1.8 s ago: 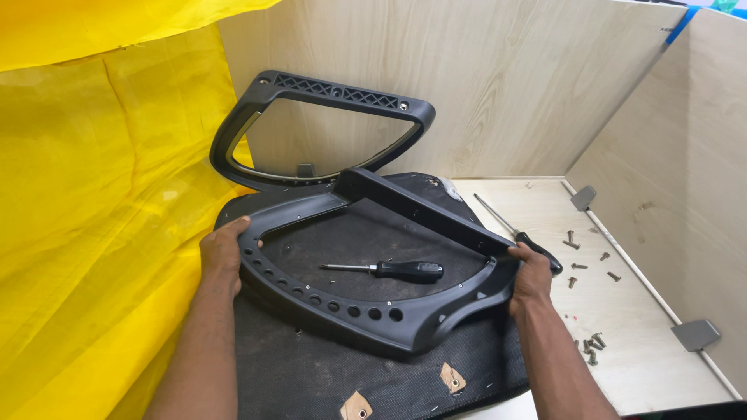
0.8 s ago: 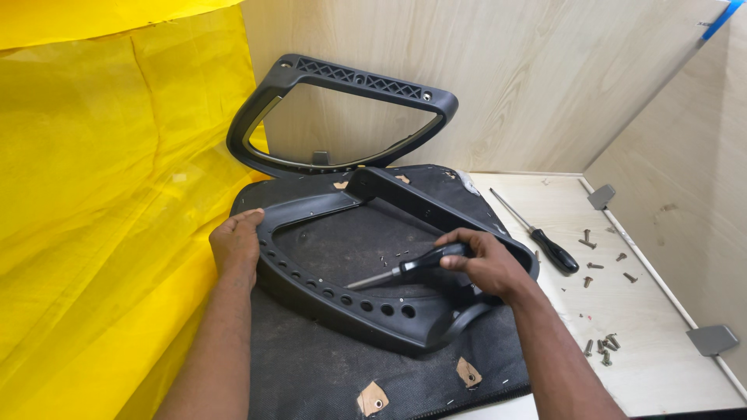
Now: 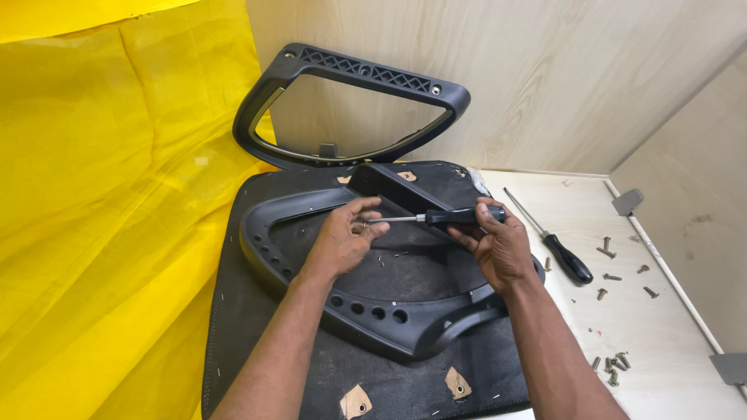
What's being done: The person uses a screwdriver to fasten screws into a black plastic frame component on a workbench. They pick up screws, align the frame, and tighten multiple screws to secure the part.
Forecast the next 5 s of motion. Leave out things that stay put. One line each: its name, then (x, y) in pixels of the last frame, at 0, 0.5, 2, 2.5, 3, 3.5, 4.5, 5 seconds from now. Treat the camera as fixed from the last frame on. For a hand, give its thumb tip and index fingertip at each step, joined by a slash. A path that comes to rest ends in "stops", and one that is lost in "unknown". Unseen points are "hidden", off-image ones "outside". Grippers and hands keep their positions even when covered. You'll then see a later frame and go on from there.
black-handled screwdriver: (437, 217) (466, 215) (376, 161) (367, 159) (365, 152) (350, 150) (370, 150) (365, 145)
small metal screw: (364, 222) (391, 231) hidden hidden hidden hidden hidden hidden
left hand: (387, 225)/(378, 202) (383, 234)/(392, 229) (346, 212)/(340, 188) (350, 206)/(346, 198) stops
right hand: (481, 204)/(474, 202) (509, 189)/(497, 190) (381, 157)/(392, 139) (362, 159)/(372, 139) (356, 154)/(371, 125) (339, 152)/(348, 122) (368, 157)/(372, 120) (356, 144)/(366, 108)

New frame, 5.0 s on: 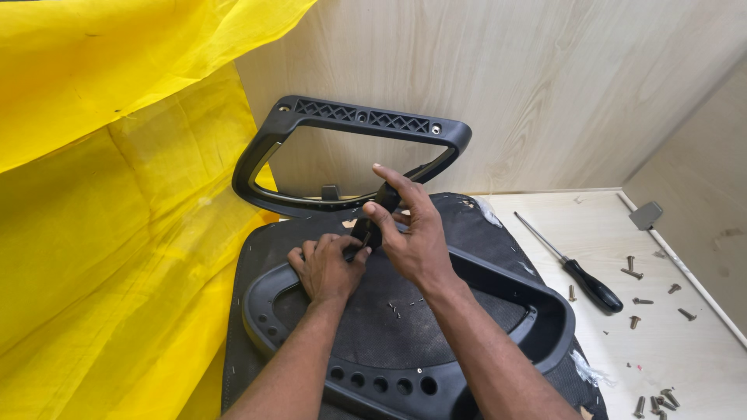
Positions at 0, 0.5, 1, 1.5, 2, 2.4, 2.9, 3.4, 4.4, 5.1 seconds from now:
right hand: (367, 206)/(374, 167) (369, 209)/(377, 165) (372, 209)/(374, 172) (379, 212)/(381, 177) (373, 212)/(385, 179) (370, 215)/(380, 175) (353, 214)/(355, 176) (363, 209)/(369, 173) stops

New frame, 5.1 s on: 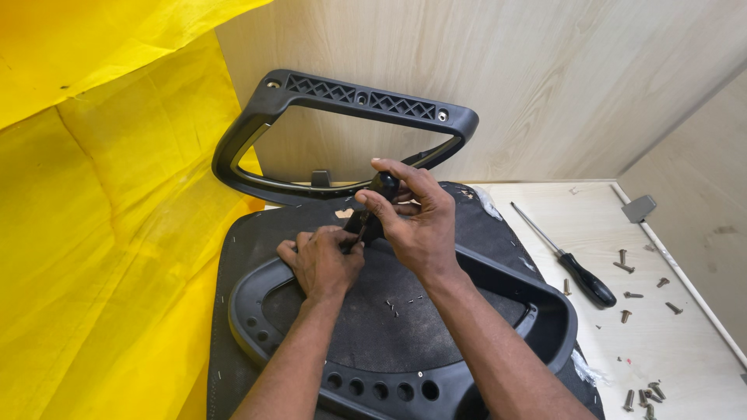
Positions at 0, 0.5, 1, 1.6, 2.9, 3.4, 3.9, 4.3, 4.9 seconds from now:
right hand: (360, 200)/(373, 165) (369, 195)/(373, 162) (343, 197)/(355, 162) (350, 195)/(357, 163) (352, 189)/(364, 150) (350, 197)/(353, 163) (365, 193)/(364, 162) (360, 190)/(368, 158) (365, 187)/(370, 157)

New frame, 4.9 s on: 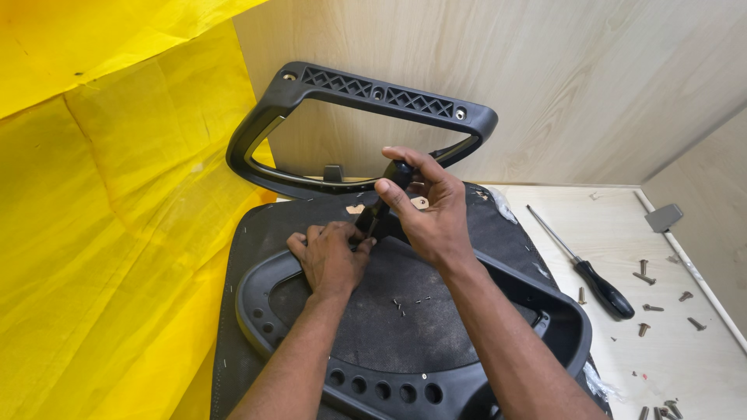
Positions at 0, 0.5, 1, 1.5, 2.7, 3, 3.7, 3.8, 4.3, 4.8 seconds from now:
right hand: (377, 186)/(383, 155) (383, 183)/(381, 152) (365, 186)/(367, 156) (363, 189)/(368, 156) (377, 183)/(380, 153) (371, 184)/(378, 154) (367, 184)/(374, 152) (372, 183)/(377, 153) (379, 180)/(385, 148) (390, 179)/(385, 147)

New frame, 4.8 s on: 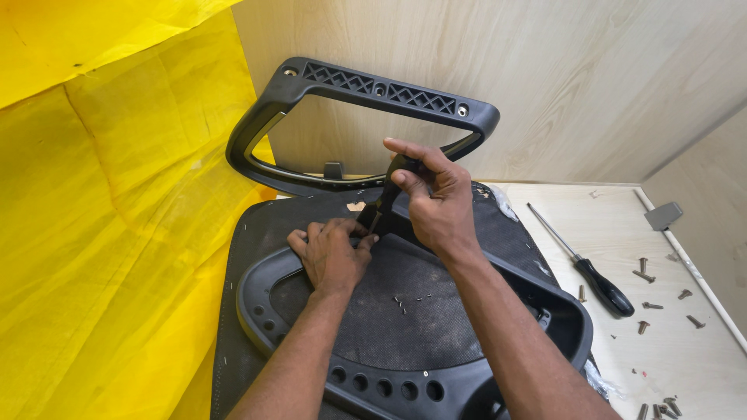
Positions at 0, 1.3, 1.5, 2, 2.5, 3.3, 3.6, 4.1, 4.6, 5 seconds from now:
black-handled screwdriver: (391, 188) (392, 185) (393, 187) (389, 184) (383, 180) (370, 178) (372, 178) (384, 174) stops
right hand: (392, 175)/(387, 143) (378, 177)/(392, 143) (384, 177)/(392, 143) (369, 178)/(382, 143) (365, 171)/(374, 136) (347, 157)/(348, 138) (351, 164)/(355, 134) (370, 160)/(371, 131) (380, 157)/(366, 122) (375, 161)/(370, 130)

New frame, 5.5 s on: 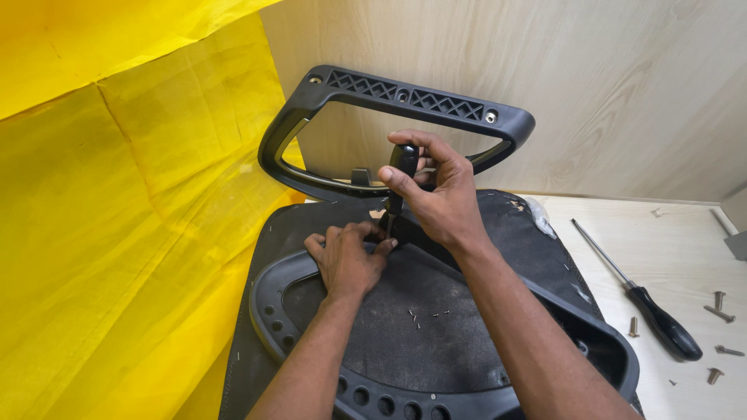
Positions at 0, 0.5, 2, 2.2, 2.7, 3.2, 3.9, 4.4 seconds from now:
right hand: (381, 174)/(391, 140) (396, 177)/(400, 141) (405, 170)/(398, 134) (392, 174)/(396, 138) (383, 179)/(385, 144) (391, 176)/(397, 142) (391, 180)/(383, 138) (375, 181)/(385, 149)

